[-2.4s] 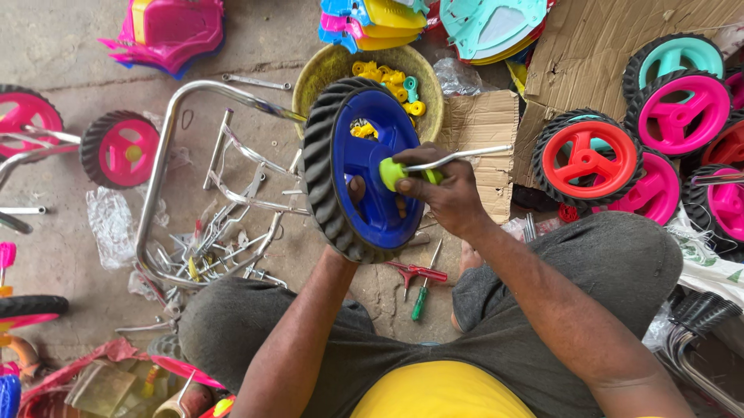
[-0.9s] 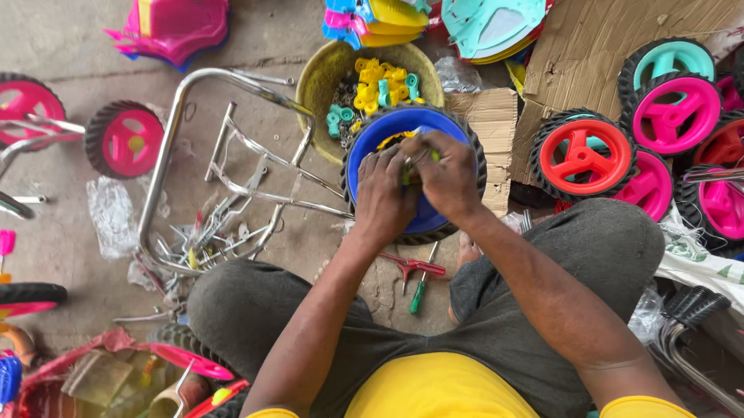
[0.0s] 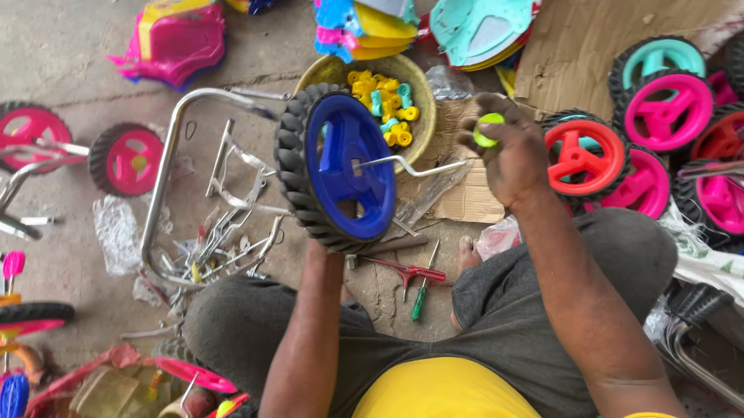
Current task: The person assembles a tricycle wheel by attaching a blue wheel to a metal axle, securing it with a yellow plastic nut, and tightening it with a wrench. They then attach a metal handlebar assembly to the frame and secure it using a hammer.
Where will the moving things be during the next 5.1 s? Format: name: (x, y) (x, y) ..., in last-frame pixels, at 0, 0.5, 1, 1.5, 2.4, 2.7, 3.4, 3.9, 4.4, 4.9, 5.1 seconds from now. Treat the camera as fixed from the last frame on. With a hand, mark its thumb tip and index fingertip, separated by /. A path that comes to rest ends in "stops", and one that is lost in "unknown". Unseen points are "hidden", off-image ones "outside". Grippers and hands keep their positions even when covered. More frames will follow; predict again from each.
blue wheel with black tire: (337, 168) (346, 179) (334, 178) (336, 176) (339, 176) (333, 185) (313, 187) (318, 188) (291, 181) (284, 183) (284, 178)
bent metal crank axle: (407, 166) (407, 160) (394, 156) (398, 154) (398, 149) (391, 152) (397, 181) (387, 186) (354, 162) (347, 164) (342, 155)
lime green hub cap: (489, 129) (440, 136) (429, 139) (435, 139) (433, 134) (411, 147) (346, 179) (343, 187) (313, 172) (307, 174) (305, 168)
left hand: (319, 162)/(340, 156) (338, 164)/(359, 158) (314, 168)/(331, 162) (313, 178)/(330, 171) (313, 178)/(327, 172) (318, 181)/(337, 172) (281, 181)/(311, 165) (298, 196)/(323, 184) (280, 179)/(302, 166) (266, 185)/(284, 172) (255, 176)/(275, 159)
right hand: (489, 117)/(485, 101) (452, 104)/(431, 115) (438, 126)/(433, 115) (454, 122)/(446, 112) (451, 117)/(443, 117) (420, 138)/(426, 126) (356, 201)/(355, 167) (347, 204)/(349, 169) (414, 140)/(416, 136) (385, 138)/(385, 125) (392, 107)/(392, 104)

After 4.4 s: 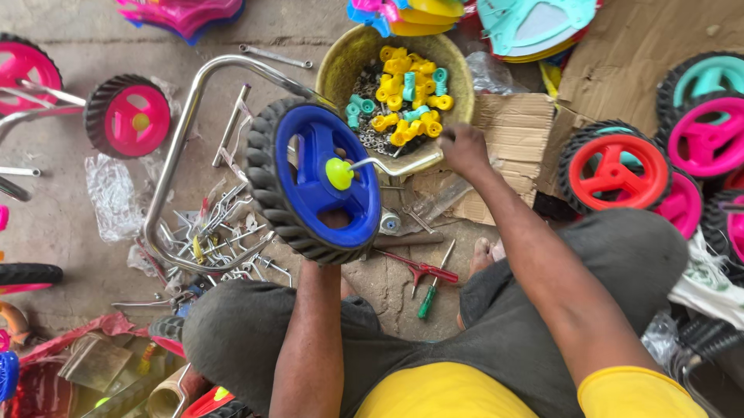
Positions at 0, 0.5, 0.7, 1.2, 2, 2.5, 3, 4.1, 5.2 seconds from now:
blue wheel with black tire: (314, 180) (304, 178) (306, 176) (330, 173) (308, 175) (304, 172) (311, 174) (321, 168) (327, 165)
bent metal crank axle: (384, 167) (373, 165) (371, 157) (396, 153) (375, 151) (373, 154) (379, 160) (389, 161) (394, 156)
lime green hub cap: (338, 173) (329, 171) (330, 166) (352, 164) (332, 164) (330, 164) (337, 168) (347, 166) (351, 162)
olive yellow parts bowl: (395, 95) (395, 95) (395, 95) (395, 95) (395, 95) (397, 122) (398, 137) stops
left hand: (302, 177)/(327, 164) (285, 179)/(306, 166) (276, 170)/(298, 153) (291, 152)/(317, 131) (302, 177)/(320, 167) (297, 175)/(314, 165) (297, 174)/(314, 164) (303, 167)/(319, 157) (303, 168)/(315, 155)
right hand: (442, 140)/(443, 136) (408, 131)/(410, 117) (422, 101)/(423, 97) (454, 153)/(451, 131) (405, 158)/(411, 157) (404, 212)/(403, 194) (421, 176)/(423, 170) (413, 163)/(420, 158) (437, 140)/(435, 132)

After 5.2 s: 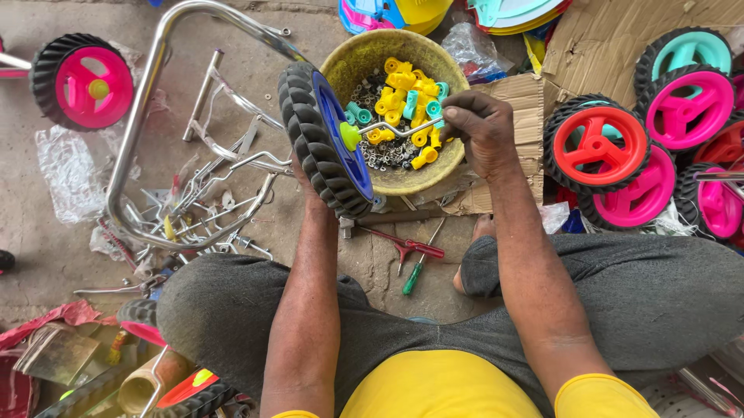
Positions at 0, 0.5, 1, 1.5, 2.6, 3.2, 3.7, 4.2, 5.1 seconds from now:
blue wheel with black tire: (325, 139) (333, 141) (336, 145) (323, 134) (368, 127) (365, 123) (358, 125) (356, 123) (304, 122)
bent metal crank axle: (395, 130) (403, 132) (407, 136) (397, 122) (417, 124) (425, 122) (439, 128) (437, 120) (388, 102)
lime green hub cap: hidden hidden hidden hidden (342, 142) (341, 125) hidden hidden hidden
lime green hub cap: (350, 136) (363, 135) (362, 142) (351, 130) hidden (400, 120) (386, 133) (385, 123) (333, 119)
left hand: (300, 142)/(312, 128) (308, 144)/(320, 129) (312, 114)/(334, 90) (308, 133)/(327, 114) (344, 145)/(336, 123) (342, 135)/(342, 118) (343, 136)/(350, 122) (341, 138)/(349, 125) (318, 134)/(331, 125)
right hand: (449, 110)/(446, 102) (365, 142)/(367, 144) (377, 144)/(374, 131) (437, 122)/(439, 113) (449, 106)/(413, 108) (447, 99)/(420, 112) (399, 138)/(397, 119) (391, 132)/(394, 111) (391, 171)/(391, 167)

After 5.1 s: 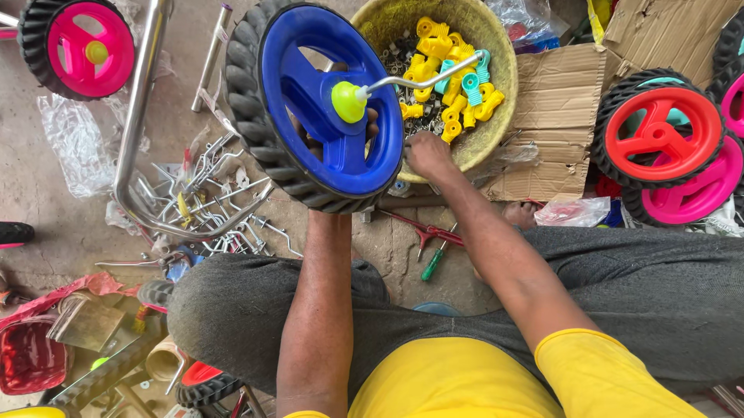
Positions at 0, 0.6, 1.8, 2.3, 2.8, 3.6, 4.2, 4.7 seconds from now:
blue wheel with black tire: (315, 104) (325, 110) (345, 113) (351, 112) (358, 117) (362, 118) (363, 115) (364, 122)
bent metal crank axle: (409, 82) (421, 93) (423, 95) (427, 93) (437, 98) (441, 101) stops
lime green hub cap: (348, 101) (358, 108) (372, 109) (376, 108) (383, 111) (387, 112) stops
left hand: (331, 119)/(345, 108) (331, 120)/(348, 112) (320, 127)/(334, 120) (322, 128)/(340, 117) (334, 128)/(340, 125) (342, 130)/(356, 123) stops
right hand: (408, 154)/(408, 149) (384, 139)/(402, 146) (508, 84)/(503, 71) (491, 88)/(481, 84) (437, 129)/(438, 117) (514, 91)/(518, 80) (516, 89)/(503, 90) (424, 119)/(421, 104)

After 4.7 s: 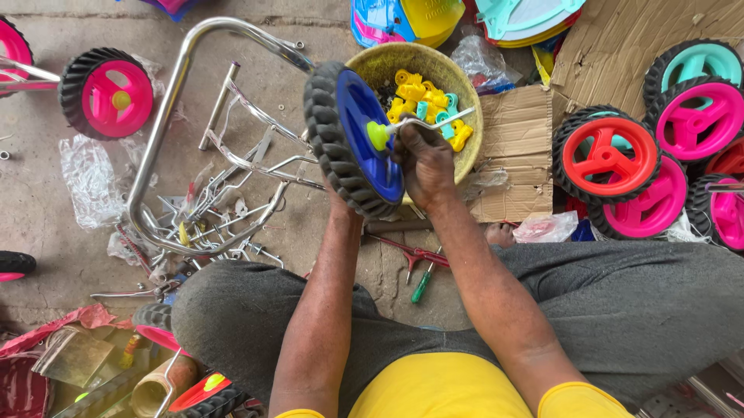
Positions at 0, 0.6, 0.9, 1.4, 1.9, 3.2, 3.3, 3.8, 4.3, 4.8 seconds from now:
yellow plastic connector: hidden hidden hidden hidden (482, 107) (480, 115) (479, 115) (476, 119) (470, 110) (451, 120)
left hand: (332, 145)/(346, 141) (341, 145)/(355, 140) (332, 146)/(342, 142) (334, 144)/(340, 140) (340, 140)/(352, 135) (342, 135)/(358, 127) (344, 136)/(359, 129) (345, 137)/(360, 129) (343, 132)/(356, 123) (334, 133)/(354, 125)
right hand: (408, 128)/(405, 117) (400, 140)/(399, 122) (439, 137)/(443, 125) (421, 155)/(431, 146) (502, 104)/(486, 99) (482, 116)/(466, 108) (482, 116)/(466, 108) (479, 118)/(466, 112) (480, 103)/(461, 106) (470, 105)/(452, 120)

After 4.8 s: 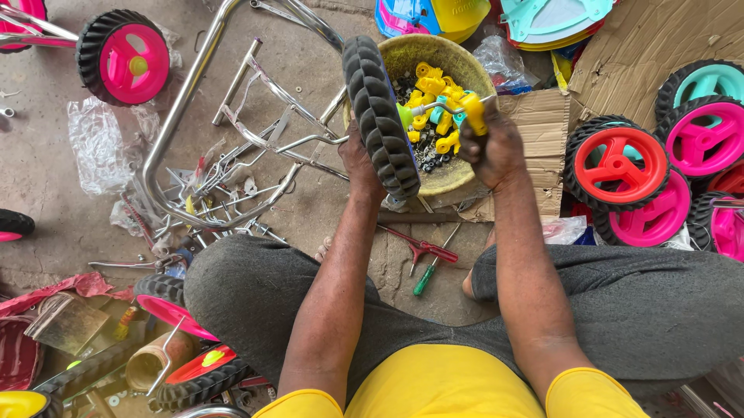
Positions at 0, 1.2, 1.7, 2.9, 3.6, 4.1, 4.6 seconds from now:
blue wheel with black tire: (381, 118) (383, 120) (389, 125) (449, 128) (461, 150) (446, 156) (434, 160)
bent metal crank axle: (446, 107) (453, 92) (461, 109) (373, 167) (434, 185) (430, 192) (425, 140)
lime green hub cap: hidden hidden hidden (424, 139) (444, 159) (436, 165) (429, 153)
yellow plastic connector: (473, 111) (447, 105) (439, 113) hidden hidden hidden hidden
left hand: (353, 118)/(373, 111) (365, 130)/(377, 124) (377, 134)/(382, 131) (427, 151)/(416, 105) (398, 151)/(403, 139) (400, 154)/(407, 140) (409, 145)/(419, 129)
right hand: (495, 97)/(474, 112) (468, 91)/(445, 97) (453, 115)/(443, 93) (488, 82)/(465, 94) (510, 140)/(488, 143) (482, 150)/(462, 157) (460, 148)/(442, 161)

